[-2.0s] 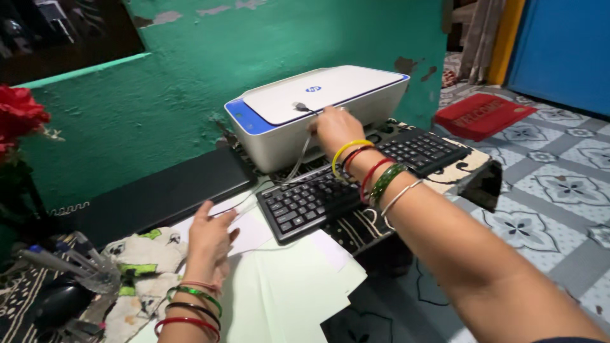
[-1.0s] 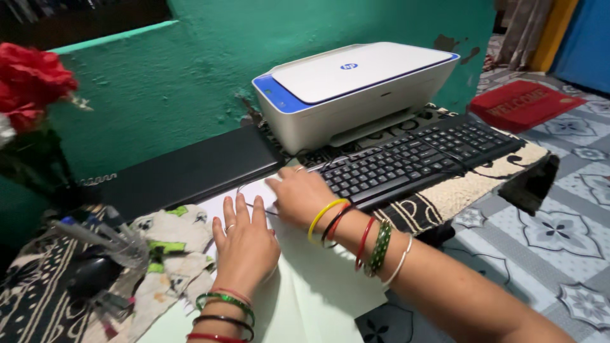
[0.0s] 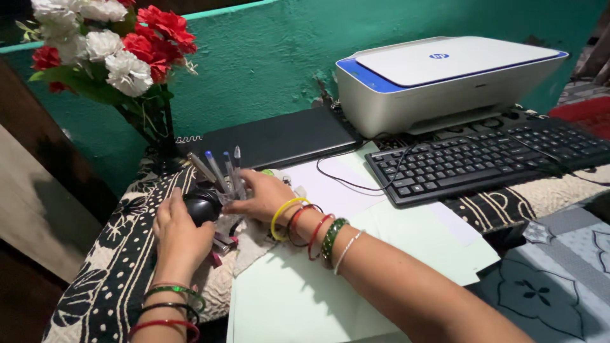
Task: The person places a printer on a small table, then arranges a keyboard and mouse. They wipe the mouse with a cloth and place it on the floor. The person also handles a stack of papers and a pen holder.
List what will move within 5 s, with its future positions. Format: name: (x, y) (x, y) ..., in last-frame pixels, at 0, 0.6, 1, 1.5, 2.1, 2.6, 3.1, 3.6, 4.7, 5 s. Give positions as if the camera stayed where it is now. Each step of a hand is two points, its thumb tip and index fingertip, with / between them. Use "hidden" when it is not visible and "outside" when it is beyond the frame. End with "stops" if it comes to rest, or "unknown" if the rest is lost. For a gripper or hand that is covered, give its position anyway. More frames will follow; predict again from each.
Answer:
black computer mouse: (201, 207) (204, 207) (207, 212) (211, 214) (197, 210) (183, 211) (193, 213) (200, 212) (251, 258) outside
clear pen holder with pens: (232, 194) (233, 193) (240, 194) (239, 189) (208, 163) (231, 172) (234, 168) (268, 169) hidden hidden
white cloth with green print: (254, 233) (258, 241) (259, 242) (258, 242) (241, 226) (271, 231) (272, 229) (287, 240) (365, 339) outside
left hand: (208, 223)/(174, 188) (217, 221)/(190, 195) (225, 223)/(188, 201) (229, 223)/(195, 202) (220, 217)/(183, 199) (211, 209)/(170, 197) (217, 218)/(181, 202) (216, 221)/(183, 212) (281, 221)/(213, 172) (309, 234)/(205, 189)
right hand: (224, 212)/(234, 179) (225, 216)/(243, 183) (228, 210)/(246, 189) (227, 201)/(244, 187) (201, 170)/(225, 153) (228, 173)/(248, 158) (232, 172)/(252, 158) (240, 187)/(267, 177) (284, 217)/(322, 196) (316, 258)/(358, 181)

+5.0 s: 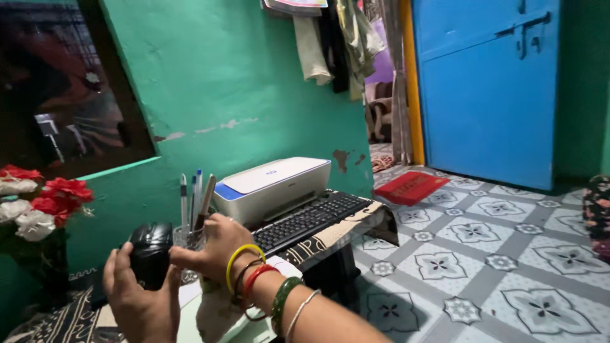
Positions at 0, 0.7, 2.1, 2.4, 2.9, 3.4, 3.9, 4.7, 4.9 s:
black computer mouse: (151, 253) (283, 333) outside outside outside hidden hidden hidden hidden
clear pen holder with pens: (190, 246) (322, 329) outside outside outside hidden hidden hidden hidden
white cloth with green print: (217, 314) outside outside outside stops
stack of green and white papers: (224, 310) (224, 310) (224, 310) (224, 310) (224, 310) (223, 315) (223, 295) (219, 299) (221, 299)
left hand: (181, 264)/(128, 247) outside outside outside outside outside (225, 302)/(205, 279) (180, 304)/(166, 295) (193, 318)/(185, 304)
right hand: (172, 253)/(196, 232) (312, 341)/(310, 323) outside outside outside outside/(279, 340) (253, 298)/(246, 299) (249, 298)/(247, 296) (249, 298)/(238, 300)

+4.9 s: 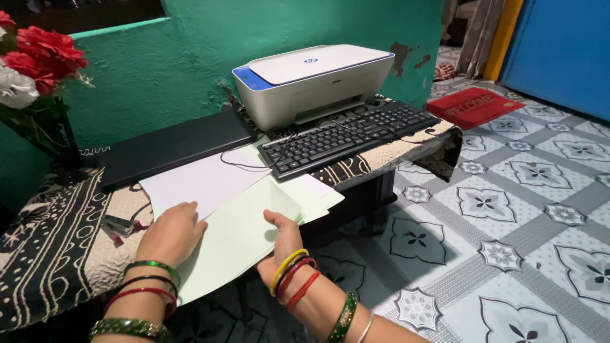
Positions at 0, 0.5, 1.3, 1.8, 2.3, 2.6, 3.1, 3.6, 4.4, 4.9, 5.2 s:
stack of green and white papers: (234, 212) (232, 221) (223, 216) (241, 213) (236, 214) (240, 222) (235, 230) (229, 235) (240, 190) (224, 188) (226, 179)
black wired keyboard: (349, 139) (349, 139) (349, 139) (349, 139) (349, 139) (358, 142) (369, 139) stops
left hand: (204, 220)/(196, 203) (202, 220)/(193, 226) (182, 235)/(200, 233) (229, 234)/(234, 229) (226, 232)/(226, 229) (223, 240)/(225, 242) (205, 248)/(213, 240) (194, 247)/(206, 244) (220, 210)/(219, 214) (230, 206)/(202, 182) (239, 211)/(192, 201)
right hand: (268, 210)/(256, 209) (270, 221)/(261, 220) (275, 217)/(270, 218) (298, 209)/(290, 212) (312, 194)/(342, 162) (330, 168)/(327, 158) (304, 180)/(315, 181) (303, 196)/(312, 190) (291, 184)/(272, 173) (257, 207)/(251, 203) (256, 209)/(245, 205)

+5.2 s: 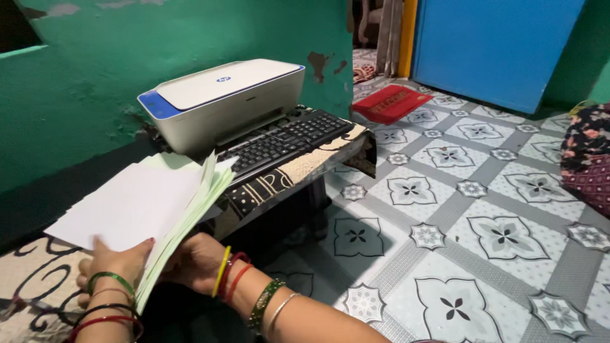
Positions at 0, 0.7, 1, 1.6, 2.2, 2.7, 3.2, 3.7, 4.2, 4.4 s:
stack of green and white papers: (143, 210) (156, 219) (154, 220) (152, 226) (139, 228) (138, 236) (119, 165) (270, 193) (264, 223) (290, 236)
left hand: (156, 243)/(96, 243) (121, 262)/(66, 273) (161, 259)/(191, 252) (164, 244)/(175, 236) (154, 260)/(158, 265) (153, 278)/(143, 278) (134, 252)/(136, 241) (272, 268)/(247, 247) (162, 241)/(190, 230) (238, 251)/(219, 226)
right hand: (167, 239)/(156, 237) (186, 232)/(192, 241) (186, 237)/(183, 245) (208, 221)/(212, 224) (226, 186)/(249, 184) (233, 180)/(243, 170) (245, 181)/(226, 194) (312, 167)/(302, 170) (313, 192)/(307, 192) (325, 198)/(319, 201)

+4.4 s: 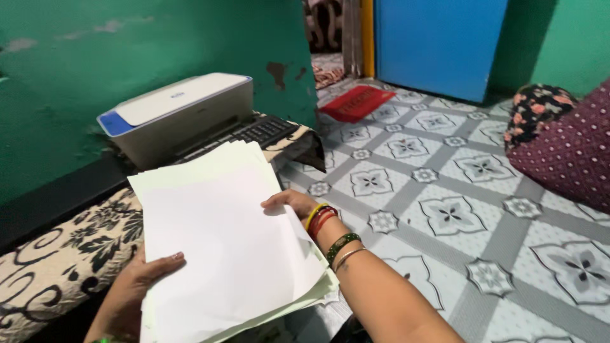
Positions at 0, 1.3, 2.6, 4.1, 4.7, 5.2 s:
white cloth with green print: hidden hidden hidden (258, 338) (292, 329) (267, 327)
stack of green and white papers: (229, 243) (217, 236) (305, 319) (340, 325) stops
left hand: (171, 261)/(160, 240) (165, 267)/(140, 244) outside/(263, 328) outside/(272, 334) outside outside
right hand: (263, 205)/(259, 208) (275, 181)/(265, 178) (336, 278)/(337, 268) outside (290, 331)/(288, 323) (266, 325)/(265, 318)

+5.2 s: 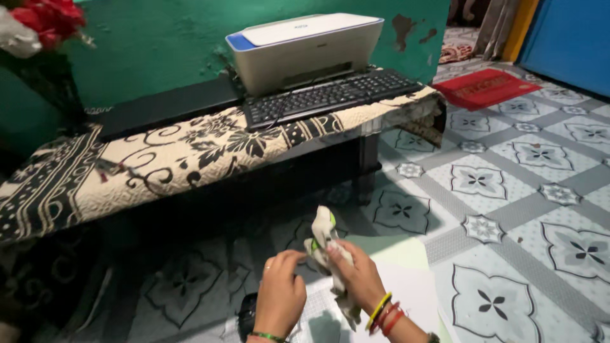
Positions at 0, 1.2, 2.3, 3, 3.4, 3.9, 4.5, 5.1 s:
clear pen holder with pens: (303, 285) (303, 285) (303, 285) (303, 285) (303, 285) (294, 300) (287, 305) (291, 311)
white cloth with green print: (330, 255) (172, 251) (242, 280) outside (368, 300) (383, 291) (383, 291) (354, 322)
small metal stapler: (109, 169) (97, 164) (93, 199) (332, 271) (342, 280) (323, 280) stops
loose black USB cable: (143, 179) (149, 183) (214, 230) hidden hidden (333, 332) (324, 342) (311, 291)
left hand: (295, 278)/(301, 257) (120, 177)/(110, 177) (142, 226)/(129, 213) (335, 291)/(322, 285) (347, 304)/(327, 293) (305, 309)/(284, 302) (300, 315)/(291, 300) (327, 324)/(318, 302)
right hand: (332, 250)/(330, 247) (170, 209)/(177, 223) (242, 235)/(239, 252) (347, 326)/(349, 319) (373, 275)/(380, 272) (345, 319)/(342, 296) (321, 314)/(312, 314) outside/(361, 313)

